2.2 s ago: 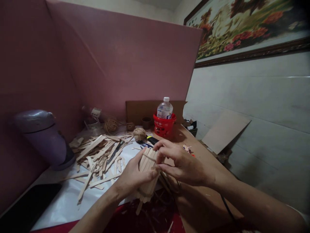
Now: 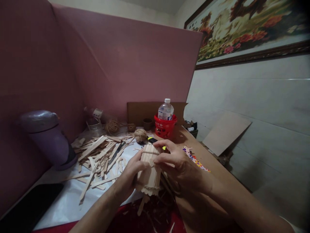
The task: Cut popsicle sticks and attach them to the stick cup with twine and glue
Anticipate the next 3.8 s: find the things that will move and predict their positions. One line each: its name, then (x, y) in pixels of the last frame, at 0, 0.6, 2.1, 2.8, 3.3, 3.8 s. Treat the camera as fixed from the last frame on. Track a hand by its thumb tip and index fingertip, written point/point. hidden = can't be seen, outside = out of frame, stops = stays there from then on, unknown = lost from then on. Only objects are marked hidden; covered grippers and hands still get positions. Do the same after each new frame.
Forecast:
popsicle stick cup with twine band: (149, 170) (151, 170) (149, 169) (150, 169) (146, 164) (142, 157)
left hand: (150, 164)/(157, 147) (151, 166)/(156, 148) (154, 169)/(156, 151) (154, 168)/(156, 151) (150, 162)/(151, 144) (145, 157)/(133, 135)
right hand: (158, 162)/(153, 165) (160, 163)/(154, 166) (163, 165)/(158, 166) (172, 160)/(172, 166) (234, 146)/(236, 153) (182, 174)/(185, 145)

